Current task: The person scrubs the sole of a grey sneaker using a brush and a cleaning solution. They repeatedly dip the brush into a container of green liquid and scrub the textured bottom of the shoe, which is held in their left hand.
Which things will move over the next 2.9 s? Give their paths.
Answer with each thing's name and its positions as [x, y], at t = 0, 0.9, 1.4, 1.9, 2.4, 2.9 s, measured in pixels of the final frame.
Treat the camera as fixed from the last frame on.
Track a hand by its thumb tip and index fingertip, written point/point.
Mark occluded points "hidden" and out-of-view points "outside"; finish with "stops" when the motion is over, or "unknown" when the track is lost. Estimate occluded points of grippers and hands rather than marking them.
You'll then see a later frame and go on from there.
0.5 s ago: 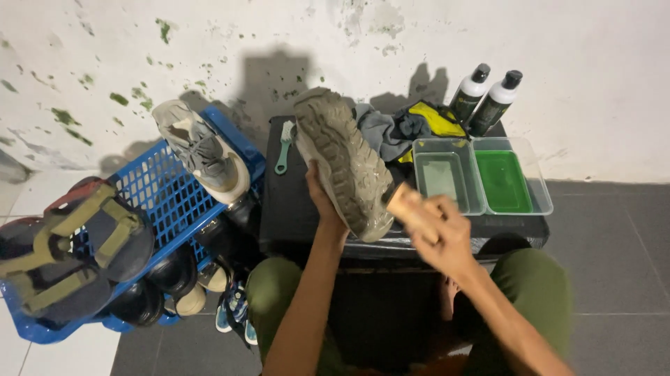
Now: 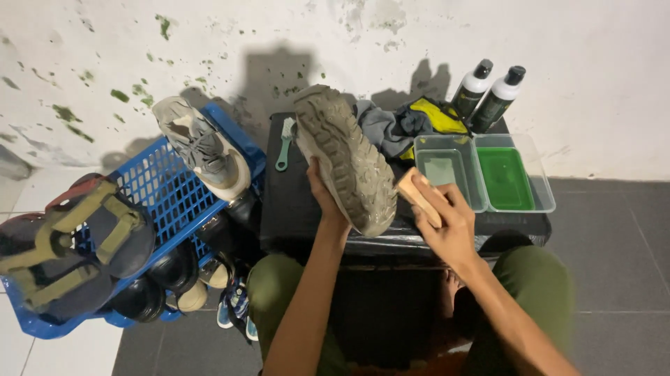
wooden scrub brush: [419, 196] [412, 211] [405, 212] [416, 198] [409, 209] [414, 200]
right hand: [416, 210]/[413, 187] [409, 222]/[410, 197] [405, 221]/[405, 197] [414, 209]/[414, 184] stops

